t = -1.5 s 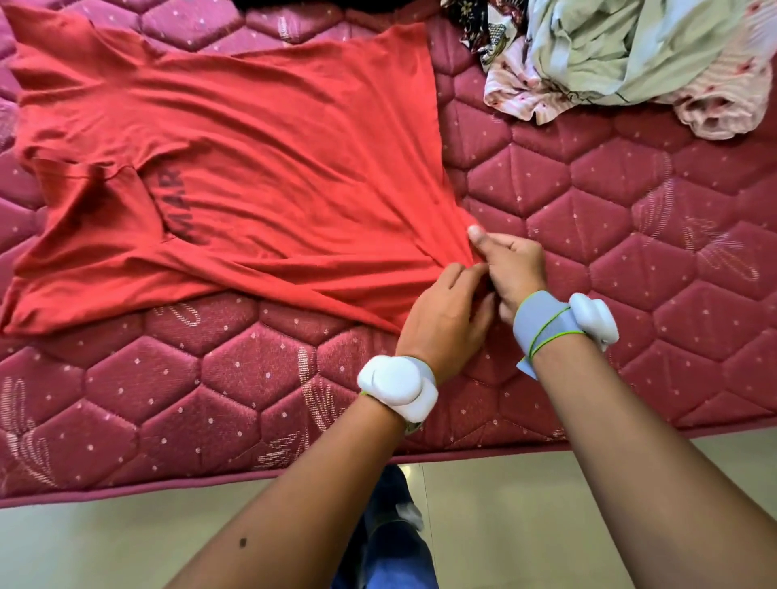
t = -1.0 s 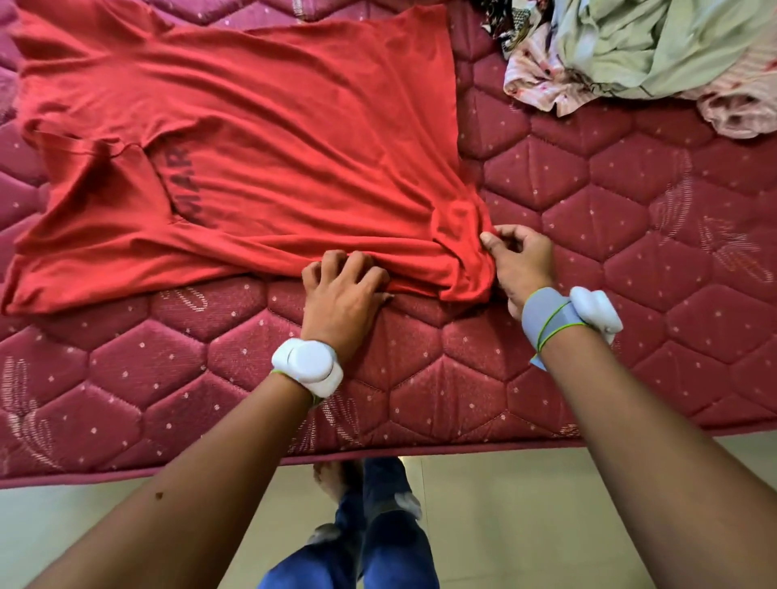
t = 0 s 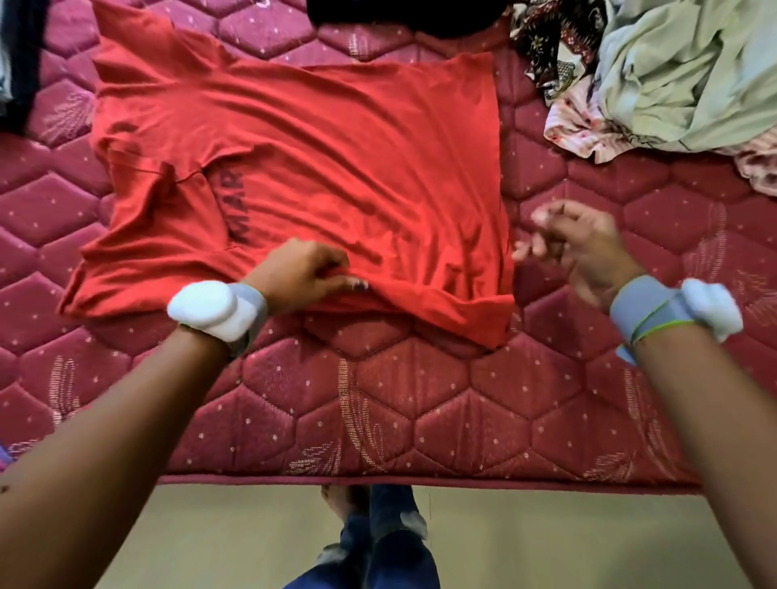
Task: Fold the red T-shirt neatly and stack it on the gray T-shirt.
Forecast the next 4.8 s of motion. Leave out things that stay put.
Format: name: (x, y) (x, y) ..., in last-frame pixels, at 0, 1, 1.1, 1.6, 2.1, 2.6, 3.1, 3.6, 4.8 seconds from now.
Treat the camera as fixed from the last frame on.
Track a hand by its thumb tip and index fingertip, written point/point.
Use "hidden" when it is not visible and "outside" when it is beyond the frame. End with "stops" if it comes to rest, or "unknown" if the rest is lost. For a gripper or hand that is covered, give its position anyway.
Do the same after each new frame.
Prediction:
red T-shirt: (297, 188) (297, 162) (308, 165) (314, 173) (293, 157) (261, 126) (256, 125) (234, 154) (286, 186)
left hand: (367, 284)/(334, 279) (347, 193)/(308, 216) (333, 203)/(291, 223) (161, 198)/(135, 191) (84, 202)/(91, 210) (105, 155)/(87, 123) (86, 144)/(65, 125) (81, 260)/(101, 240) (87, 272)/(65, 282)
right hand: (530, 208)/(534, 214) (493, 196)/(508, 205) (514, 198)/(533, 208) (402, 213)/(392, 183) (170, 184)/(184, 176) (183, 169)/(160, 149) (185, 152)/(179, 127) (204, 236)/(176, 223) (236, 300)/(255, 292)

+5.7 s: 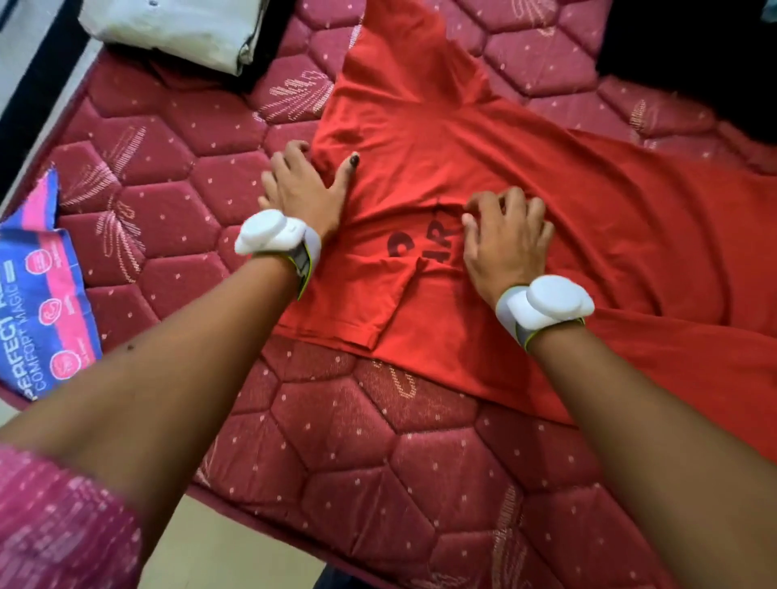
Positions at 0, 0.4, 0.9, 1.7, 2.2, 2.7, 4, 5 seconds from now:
red T-shirt: (565, 249) (552, 243) (518, 255) (548, 257) (563, 286) (509, 301) (511, 295) (529, 304)
left hand: (346, 156)/(303, 152) (347, 132)/(329, 115) (397, 48)/(349, 35) (311, 161)/(297, 150) (302, 213)/(282, 186) (566, 249)/(541, 208) (670, 296)/(647, 260) (433, 243)/(421, 210)
right hand: (466, 216)/(471, 206) (454, 151)/(451, 134) (459, 81)/(482, 77) (421, 210)/(413, 199) (413, 260)/(413, 248) (666, 247)/(651, 179) outside (556, 267)/(541, 247)

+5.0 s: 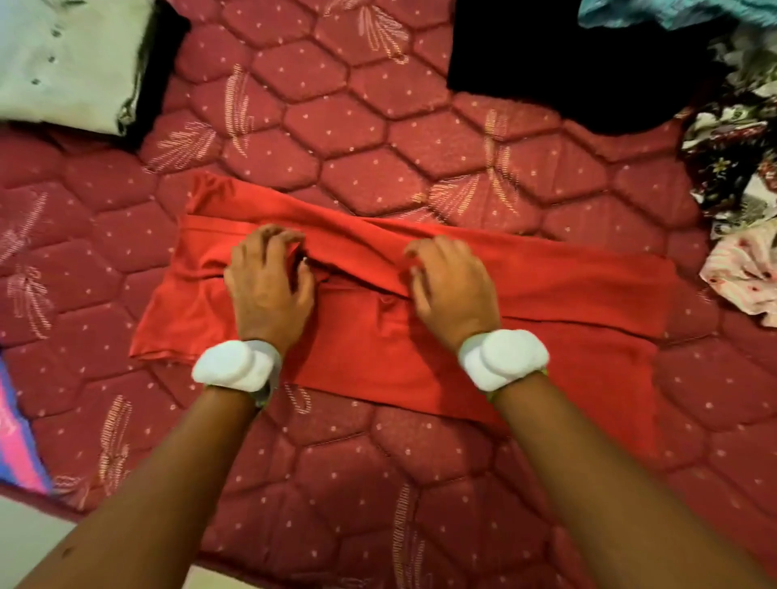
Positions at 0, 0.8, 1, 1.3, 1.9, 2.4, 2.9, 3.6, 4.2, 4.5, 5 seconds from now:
red T-shirt: (401, 310) (381, 301) (381, 304) (383, 311) (384, 299) (389, 302) (398, 306) (405, 307) (322, 295) (317, 299) (311, 297)
left hand: (303, 265)/(293, 237) (178, 254)/(188, 249) (177, 261)/(180, 267) (209, 173)/(186, 184) (245, 210)/(243, 182) (300, 270)/(298, 223) (427, 279)/(414, 227) (540, 313)/(532, 262) (305, 243)/(351, 247) (333, 291)/(331, 258) (333, 201)/(302, 205)
right hand: (411, 273)/(404, 256) (264, 265)/(274, 265) (267, 267)/(283, 267) (365, 211)/(380, 208) (312, 223)/(313, 203) (364, 250)/(384, 212) (557, 286)/(594, 259) (599, 317)/(603, 295) (380, 273)/(392, 236) (450, 299)/(469, 283) (413, 216)/(434, 201)

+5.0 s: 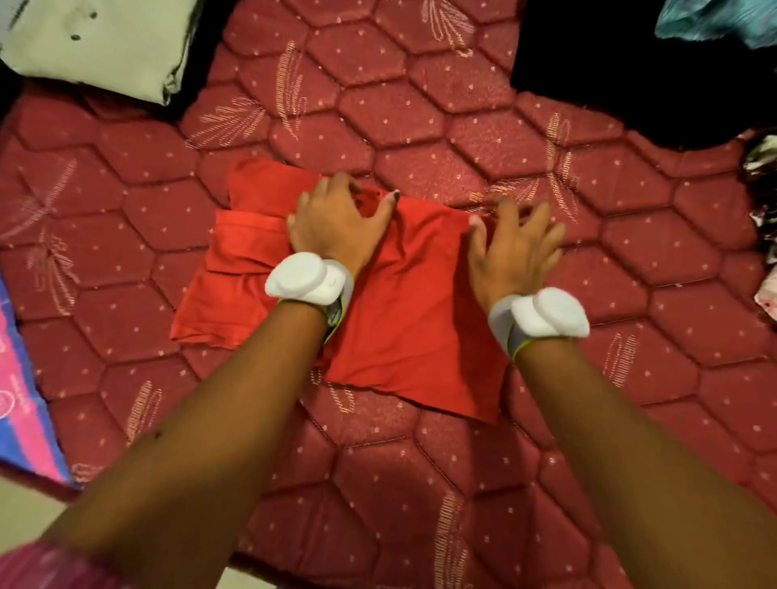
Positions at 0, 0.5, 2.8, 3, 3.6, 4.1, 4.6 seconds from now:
red T-shirt: (358, 291) (351, 278) (123, 263) (178, 377) (256, 355) (270, 349) (260, 354)
left hand: (393, 194)/(356, 195) (351, 168)/(343, 154) unknown
right hand: (475, 216)/(495, 202) (501, 217)/(536, 220) (229, 339)/(177, 291) (292, 438)/(252, 390) (361, 349)/(396, 353) (384, 255)/(385, 251) (364, 323)/(391, 339)

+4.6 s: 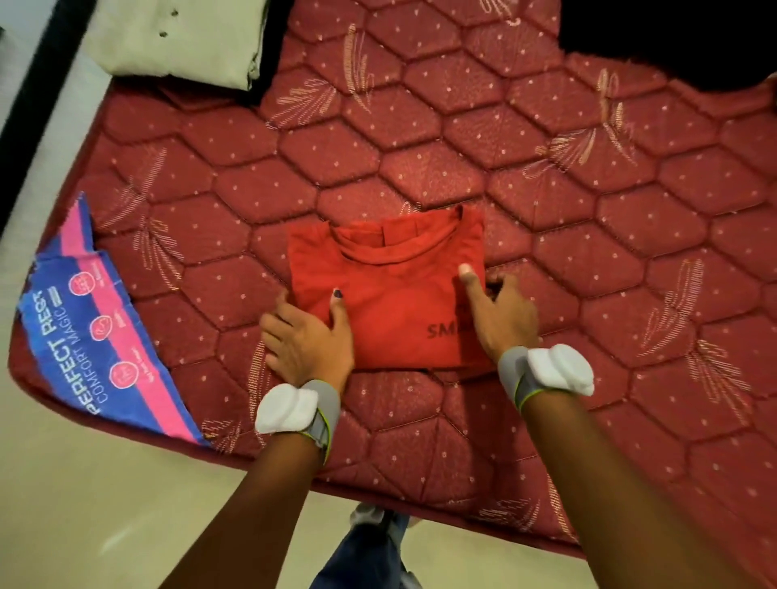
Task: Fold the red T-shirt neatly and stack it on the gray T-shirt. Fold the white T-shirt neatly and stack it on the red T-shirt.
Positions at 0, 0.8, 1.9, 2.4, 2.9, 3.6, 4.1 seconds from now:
red T-shirt: (388, 291) (230, 189) (202, 24) (174, 17) stops
left hand: (337, 293)/(285, 301) (148, 182)/(160, 154) (96, 31)/(86, 33) (324, 123)/(320, 80) (750, 180)/(734, 157) outside (710, 112)/(677, 121)
right hand: (464, 265)/(479, 284) (244, 189)/(280, 141) (230, 76)/(248, 42) (384, 130)/(389, 88) outside outside outside

